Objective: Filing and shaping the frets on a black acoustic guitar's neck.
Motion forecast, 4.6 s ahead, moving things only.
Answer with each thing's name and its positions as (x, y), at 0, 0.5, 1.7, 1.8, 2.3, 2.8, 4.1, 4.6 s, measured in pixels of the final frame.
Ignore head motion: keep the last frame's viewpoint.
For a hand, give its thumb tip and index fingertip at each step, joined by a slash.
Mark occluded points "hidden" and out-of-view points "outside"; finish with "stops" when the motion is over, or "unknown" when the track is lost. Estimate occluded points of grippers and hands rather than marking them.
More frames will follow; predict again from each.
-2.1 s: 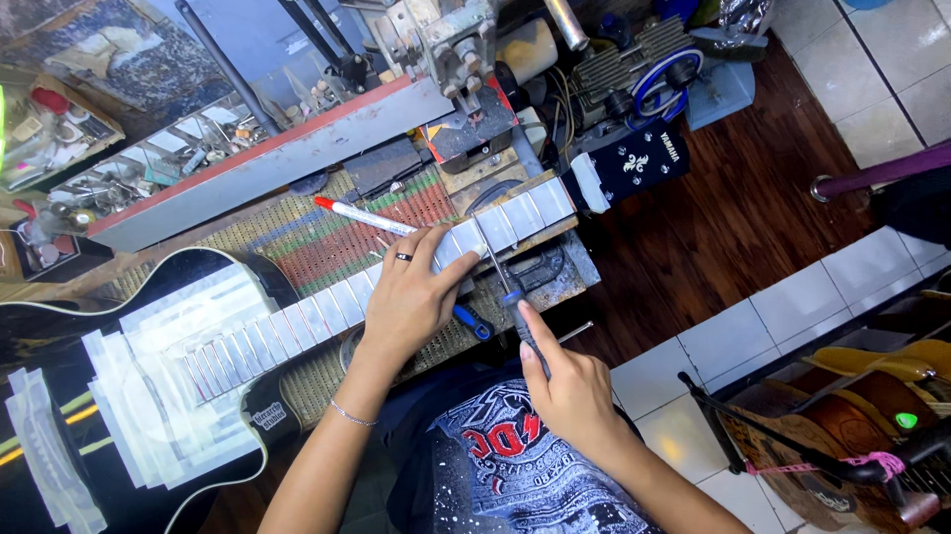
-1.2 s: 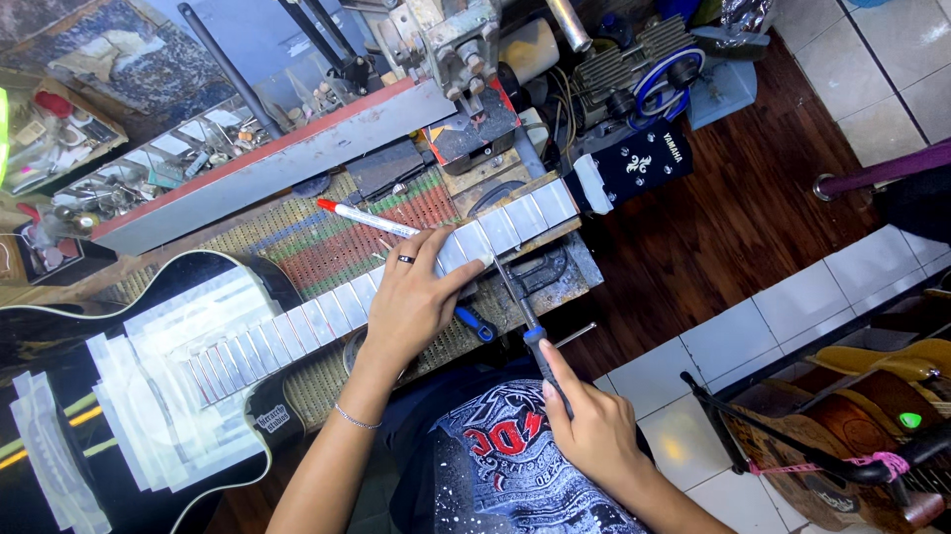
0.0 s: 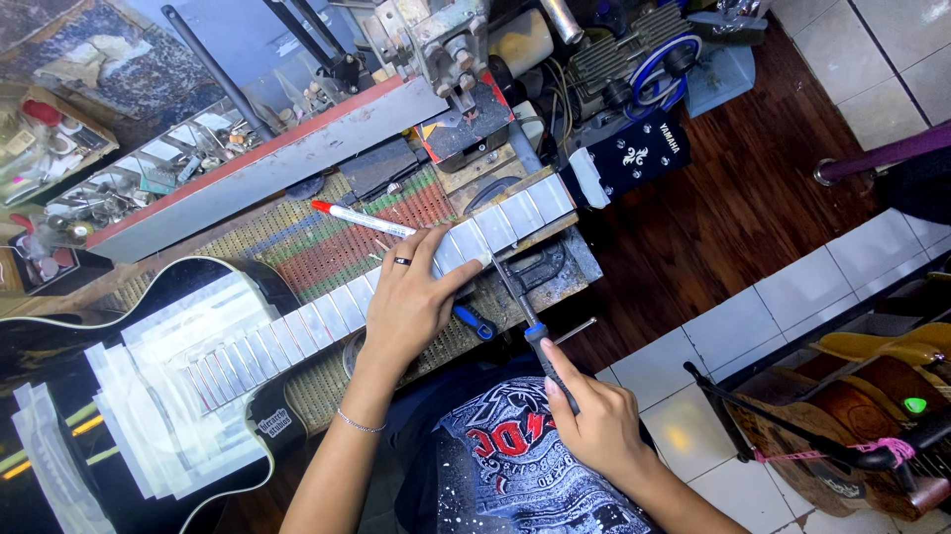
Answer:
fret file with blue and grey handle: (533, 329) (526, 307) (529, 308) (526, 303) stops
left hand: (451, 280)/(476, 261) (461, 274)/(468, 254) (460, 271)/(460, 248) (460, 269)/(458, 246) (462, 271)/(458, 243) (462, 271)/(459, 244) (448, 281)/(479, 258) (450, 281)/(478, 258)
right hand: (550, 382)/(545, 343) (557, 358)/(547, 315) (565, 344)/(543, 305) (560, 339)/(539, 301) (554, 343)/(539, 305) (557, 339)/(539, 303) (558, 352)/(545, 310) (556, 351)/(544, 310)

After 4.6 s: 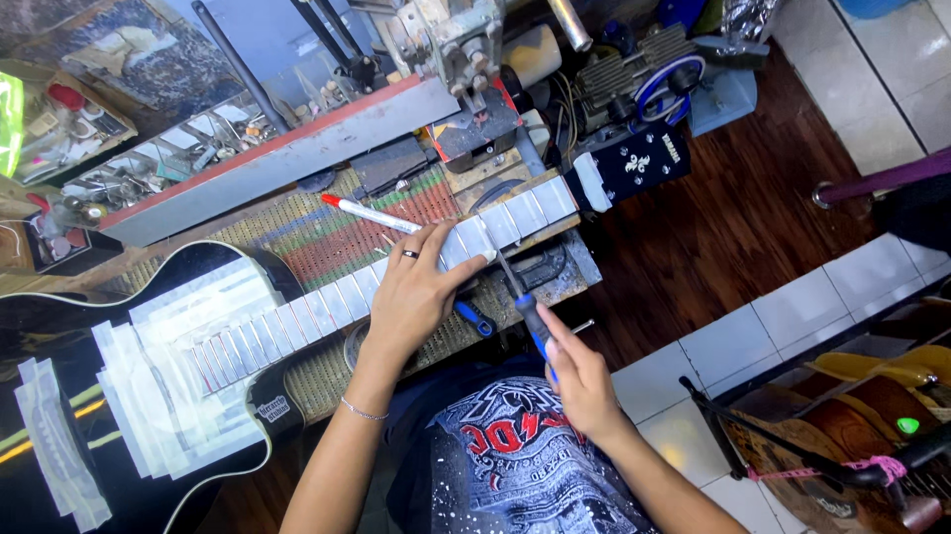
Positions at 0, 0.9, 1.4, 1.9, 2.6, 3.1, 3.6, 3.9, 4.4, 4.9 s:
fret file with blue and grey handle: (523, 301) (556, 312) (573, 300) (562, 313) (553, 307) (557, 309) (556, 308) (558, 285) (547, 275) (540, 272)
left hand: (451, 280)/(480, 259) (474, 269)/(503, 245) (514, 247)/(482, 211) (503, 254)/(500, 230) (481, 266)/(502, 247) (482, 263)/(504, 243) (485, 263)/(502, 244) (488, 259)/(500, 243) (482, 262)/(500, 238) (479, 264)/(500, 236)
right hand: (552, 353)/(542, 313) (586, 366)/(575, 319) (602, 351)/(591, 305) (596, 363)/(582, 317) (576, 356)/(566, 310) (579, 362)/(568, 315) (578, 360)/(566, 314) (593, 329)/(573, 288) (583, 317)/(565, 279) (572, 321)/(557, 282)

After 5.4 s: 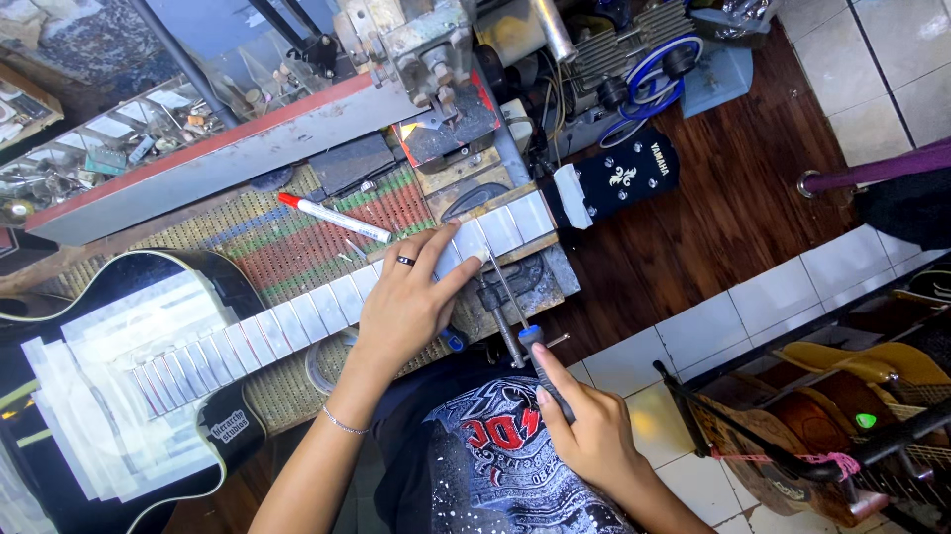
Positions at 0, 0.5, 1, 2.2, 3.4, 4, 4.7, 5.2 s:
fret file with blue and grey handle: (529, 332) (532, 337) (524, 327) (520, 314) (523, 320) (510, 295) (523, 307) (567, 304)
right hand: (543, 393)/(539, 350) (543, 392)/(538, 347) (537, 384)/(527, 336) (533, 376)/(531, 330) (535, 382)/(530, 339) (522, 357)/(511, 314) (527, 364)/(521, 316) (582, 362)/(578, 311)

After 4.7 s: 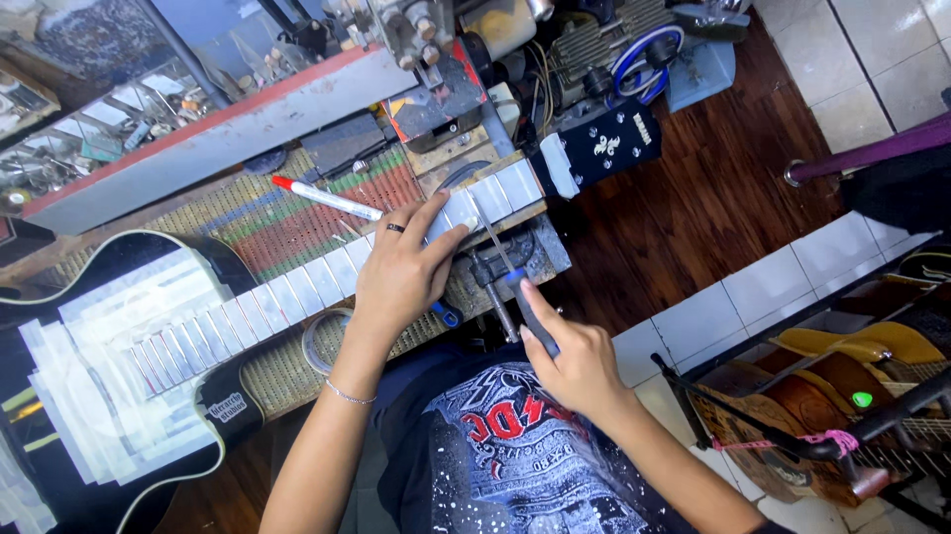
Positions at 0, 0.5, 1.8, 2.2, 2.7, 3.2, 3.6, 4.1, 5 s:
fret file with blue and grey handle: (514, 276) (558, 273) (550, 287) (546, 268) (546, 273) (556, 280) (551, 269) (553, 288) (546, 259)
left hand: (450, 248)/(463, 232) (459, 246)/(472, 215) (444, 235)/(493, 215) (463, 230)/(492, 215) (467, 232)/(492, 215) (460, 234)/(488, 213) (466, 231)/(485, 213) (465, 233)/(489, 221) (448, 236)/(490, 212)
right hand: (520, 333)/(513, 284) (574, 328)/(568, 279) (584, 332)/(568, 291) (583, 314)/(564, 274) (583, 320)/(564, 279) (591, 317)/(572, 277) (586, 307)/(567, 268) (587, 329)/(569, 291) (580, 302)/(563, 265)

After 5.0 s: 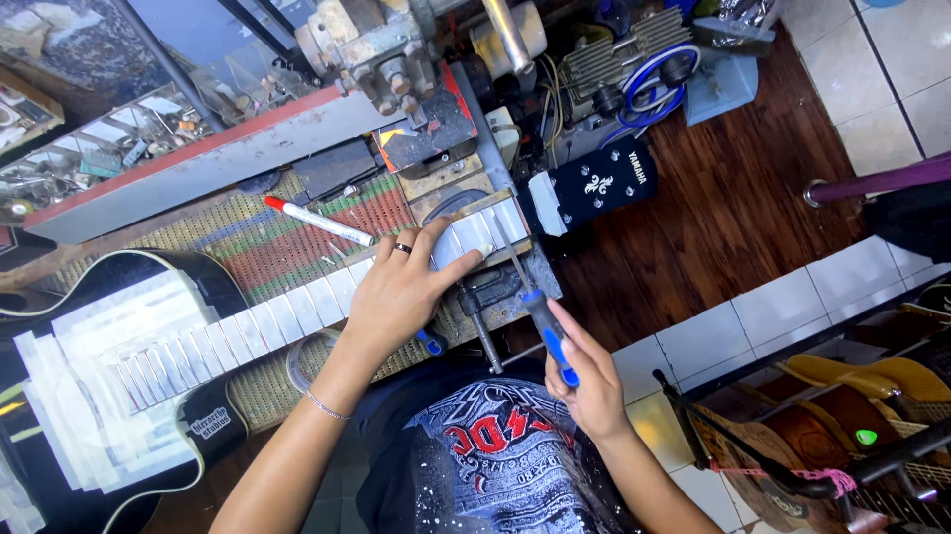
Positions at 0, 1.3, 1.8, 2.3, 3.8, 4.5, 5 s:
fret file with blue and grey handle: (532, 297) (533, 333) (519, 306) (529, 330) (523, 323) (527, 313) (535, 326)
left hand: (432, 271)/(475, 249) (433, 271)/(478, 252) (432, 270)/(479, 250) (450, 271)/(477, 252) (431, 274)/(476, 253) (432, 272)/(479, 253) (452, 271)/(479, 253)
right hand: (563, 344)/(549, 303) (541, 389)/(540, 350) (533, 366)/(533, 327) (540, 382)/(530, 338) (535, 377)/(535, 337) (541, 372)/(539, 332) (548, 379)/(538, 338)

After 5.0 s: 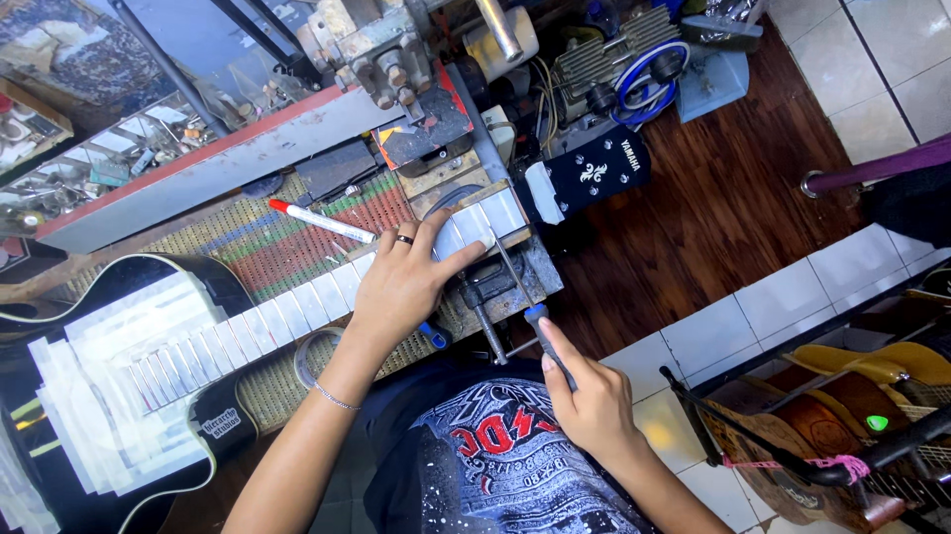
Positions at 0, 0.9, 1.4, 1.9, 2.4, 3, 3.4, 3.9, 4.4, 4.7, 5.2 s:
fret file with blue and grey handle: (535, 311) (533, 290) (522, 296) (525, 294) (517, 283) (523, 295) (514, 279) (533, 316) (536, 314) (528, 300) (537, 295)
right hand: (549, 362)/(538, 322) (565, 335)/(546, 293) (538, 347)/(531, 303) (534, 345)/(530, 304) (526, 339)/(516, 298) (540, 348)/(530, 305) (535, 332)/(528, 286) (550, 366)/(539, 324) (553, 365)/(542, 322) (546, 351)/(532, 308) (559, 348)/(549, 307)

